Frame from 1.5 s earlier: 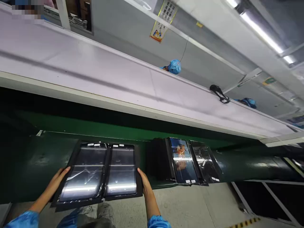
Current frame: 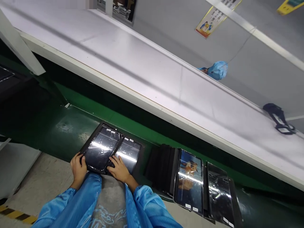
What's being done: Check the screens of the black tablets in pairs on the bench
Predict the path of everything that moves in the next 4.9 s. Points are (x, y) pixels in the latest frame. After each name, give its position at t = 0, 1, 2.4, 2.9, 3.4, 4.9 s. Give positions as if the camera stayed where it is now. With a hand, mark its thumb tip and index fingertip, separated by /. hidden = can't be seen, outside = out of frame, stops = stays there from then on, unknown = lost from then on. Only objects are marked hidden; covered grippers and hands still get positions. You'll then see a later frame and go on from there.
black tray with two tablets: (113, 151) (113, 151) (117, 154) (166, 178) (214, 194) (209, 188)
right hand: (109, 172)/(107, 168) (109, 173)/(108, 168) (144, 179)/(144, 176) (237, 227)/(223, 223) (248, 218)/(254, 209) (110, 180)/(109, 170)

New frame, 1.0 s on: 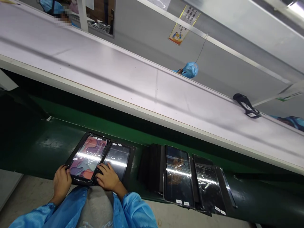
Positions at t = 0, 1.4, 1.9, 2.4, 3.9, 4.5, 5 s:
black tray with two tablets: (101, 160) (105, 160) (155, 175) (200, 181) (194, 176) stops
right hand: (97, 181)/(96, 176) (134, 181)/(135, 178) (219, 207)/(209, 207) (226, 196)/(233, 186) (99, 189)/(98, 178) (100, 188)/(98, 179) (103, 184)/(104, 169)

